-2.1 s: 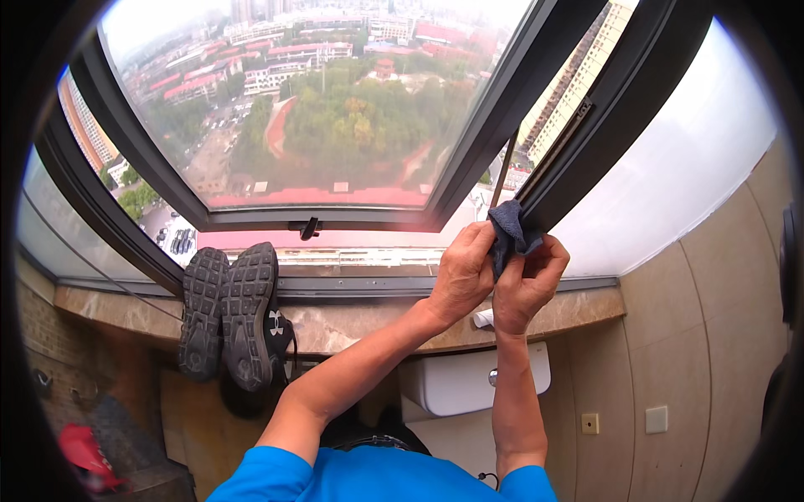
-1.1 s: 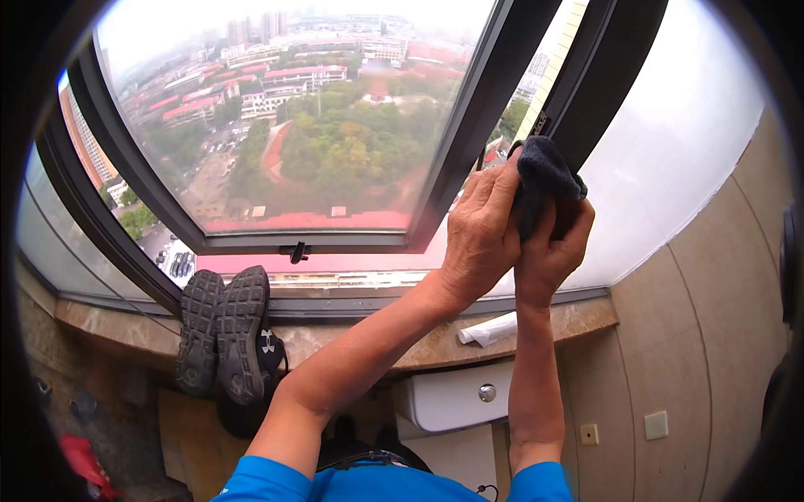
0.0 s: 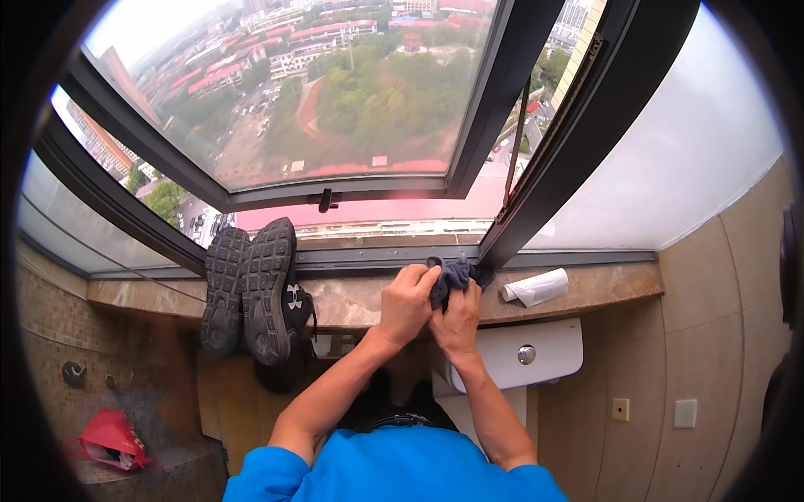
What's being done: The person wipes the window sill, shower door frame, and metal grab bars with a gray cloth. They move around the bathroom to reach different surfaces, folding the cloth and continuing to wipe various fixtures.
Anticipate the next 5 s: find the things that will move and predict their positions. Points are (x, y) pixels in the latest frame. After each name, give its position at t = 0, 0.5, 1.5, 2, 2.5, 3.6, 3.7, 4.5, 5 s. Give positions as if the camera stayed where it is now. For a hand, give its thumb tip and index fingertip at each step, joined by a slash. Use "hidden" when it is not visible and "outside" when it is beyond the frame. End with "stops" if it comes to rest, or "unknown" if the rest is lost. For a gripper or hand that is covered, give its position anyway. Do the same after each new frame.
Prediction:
gray cloth: (455, 277) (454, 281) (451, 339) (360, 337) (412, 343) (365, 353) (355, 358) stops
left hand: (429, 286)/(436, 267) (432, 299)/(434, 284) (417, 347)/(422, 331) (356, 338)/(349, 328) (399, 338)/(402, 328) (347, 363)/(340, 348) (343, 365)/(338, 350) (322, 362)/(313, 357) (355, 374)/(352, 369)
right hand: (435, 293)/(449, 268) (451, 298)/(463, 277) (450, 329)/(459, 321) (381, 327)/(381, 320) (434, 325)/(440, 314) (377, 346)/(381, 343) (373, 348)/(375, 343) (325, 359)/(327, 352) (366, 361)/(368, 361)

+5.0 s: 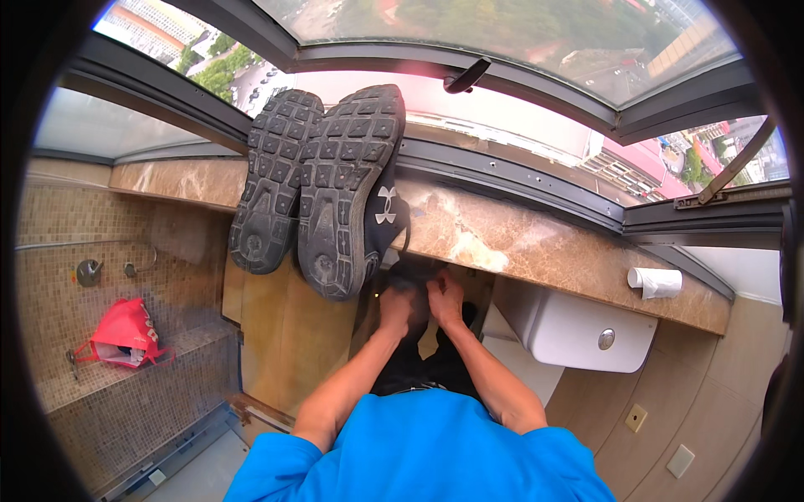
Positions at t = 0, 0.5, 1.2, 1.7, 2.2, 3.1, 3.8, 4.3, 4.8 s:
gray cloth: (412, 274) (486, 275) (497, 282) (510, 304) (497, 316) (509, 301) (513, 313) (514, 317) (537, 323)
left hand: (412, 290)/(410, 284) (474, 261)/(477, 253) (481, 288)/(491, 282) (510, 295)/(513, 287) (496, 314)/(504, 306) (503, 301)/(507, 295) (508, 312)/(510, 305) (508, 319)/(513, 312) (531, 327)/(530, 322)
right hand: (430, 281)/(432, 281) (515, 266)/(516, 254) (499, 299)/(506, 291) (497, 324)/(496, 315) (496, 342)/(499, 333) (499, 322)/(502, 318) (514, 335)/(510, 329) (508, 331)/(510, 322) (532, 347)/(534, 344)

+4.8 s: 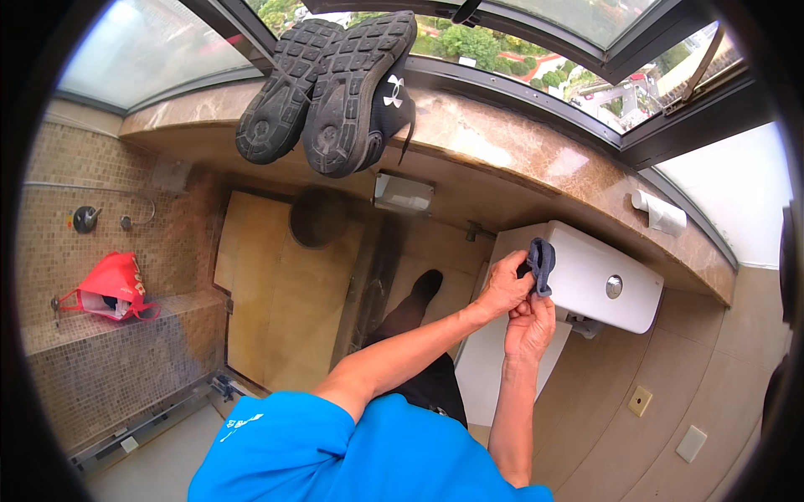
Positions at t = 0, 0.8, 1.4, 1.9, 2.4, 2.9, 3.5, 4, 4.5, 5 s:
gray cloth: (541, 265) (312, 272) (252, 207) (195, 246) (210, 166) (171, 123) (226, 115) (204, 229) (175, 321) (143, 337)
left hand: (535, 269)/(534, 265) (312, 290)/(292, 286) (263, 281)/(203, 280) (201, 297)/(155, 314) (255, 233)/(219, 214) (281, 198)/(178, 142) (287, 174)/(224, 138) (220, 292)/(199, 282) (208, 367)/(186, 374) (184, 378)/(165, 392)
right hand: (537, 291)/(539, 289) (348, 250)/(347, 239) (243, 148)/(257, 97) (198, 167)/(187, 112) (241, 173)/(241, 87) (211, 104)/(187, 30) (260, 94)/(273, 44) (238, 192)/(223, 143) (195, 312)/(155, 283) (162, 314)/(125, 280)

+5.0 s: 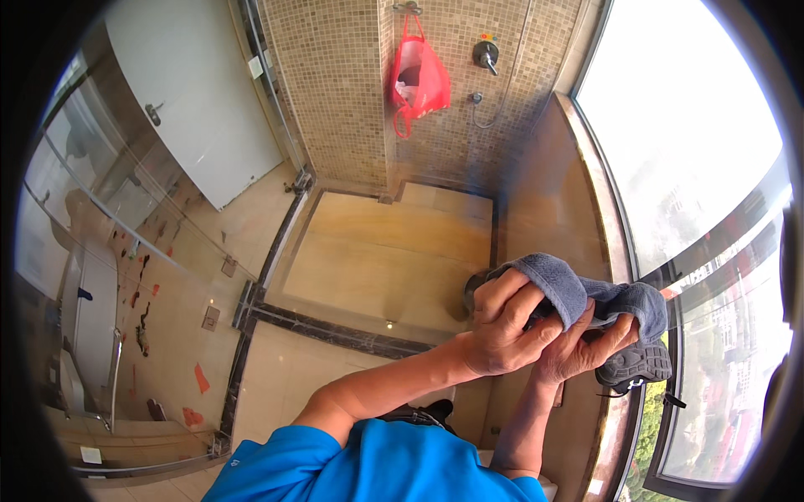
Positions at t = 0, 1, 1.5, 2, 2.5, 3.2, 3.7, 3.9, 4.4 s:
gray cloth: (590, 294) (483, 273) (353, 239) (325, 292) (219, 226) (224, 236) (222, 218) (197, 202) (146, 198)
left hand: (556, 317)/(568, 315) (443, 292)/(449, 285) (325, 248)/(320, 229) (314, 299)/(312, 292) (212, 228)/(202, 207) (221, 238)/(217, 227) (216, 228)/(207, 211) (198, 208)/(194, 190) (148, 196)/(138, 188)
right hand: (590, 303)/(627, 298) (492, 290)/(529, 278) (372, 262)/(363, 243) (347, 310)/(334, 299) (242, 239)/(211, 235) (242, 248)/(210, 247) (244, 241)/(224, 231) (211, 231)/(188, 219) (164, 218)/(140, 218)

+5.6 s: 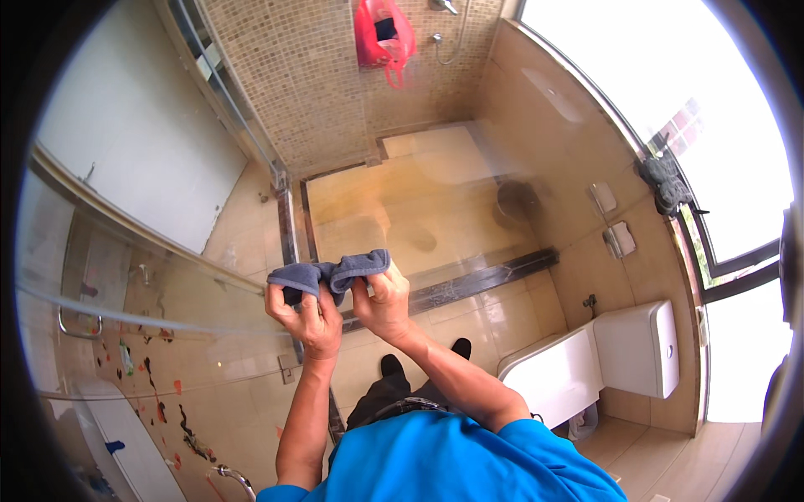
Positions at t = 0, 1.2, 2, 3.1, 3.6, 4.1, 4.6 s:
gray cloth: (329, 272) (536, 217) (584, 214) (586, 216) (575, 221) (526, 242) (548, 239)
left hand: (316, 283)/(310, 274) (546, 237)/(567, 233) (580, 225)/(586, 217) (592, 232)/(599, 223) (580, 236)/(588, 228) (528, 256)/(540, 243) (540, 250)/(551, 241)
right hand: (361, 276)/(351, 264) (529, 226)/(530, 228) (577, 219)/(580, 215) (588, 223)/(587, 223) (577, 230)/(573, 230) (518, 246)/(511, 245) (545, 240)/(545, 239)

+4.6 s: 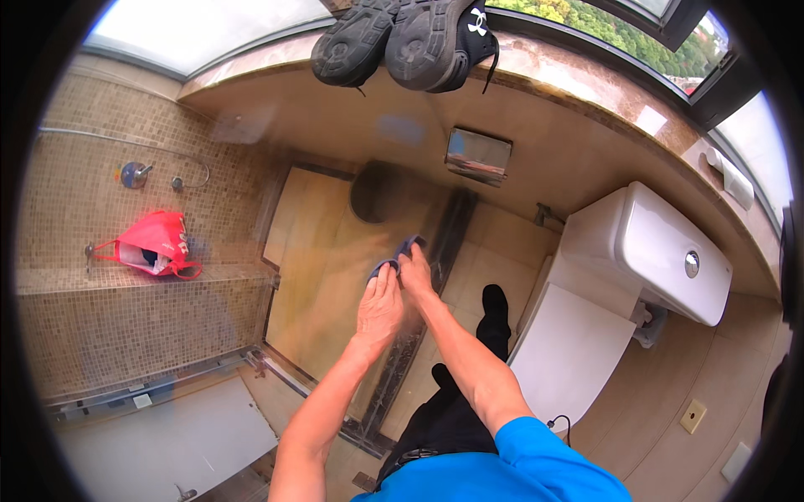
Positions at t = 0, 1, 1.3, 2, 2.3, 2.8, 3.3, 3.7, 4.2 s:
gray cloth: (398, 257) (413, 265) (396, 268) (439, 201) (423, 256) (416, 226) (392, 300) (383, 267) (387, 299)
left hand: (390, 301)/(392, 275) (412, 299)/(411, 276) (392, 321)/(390, 296) (444, 235)/(446, 216) (427, 279)/(428, 261) (416, 257)/(417, 233) (389, 336)/(389, 313) (383, 319)/(377, 296) (394, 327)/(392, 305)
right hand: (402, 254)/(407, 242) (412, 270)/(411, 266) (395, 272)/(405, 256) (449, 201)/(448, 195) (429, 253)/(425, 254) (420, 229)/(413, 224) (397, 296)/(391, 294) (388, 266)/(392, 253) (388, 305)/(384, 301)

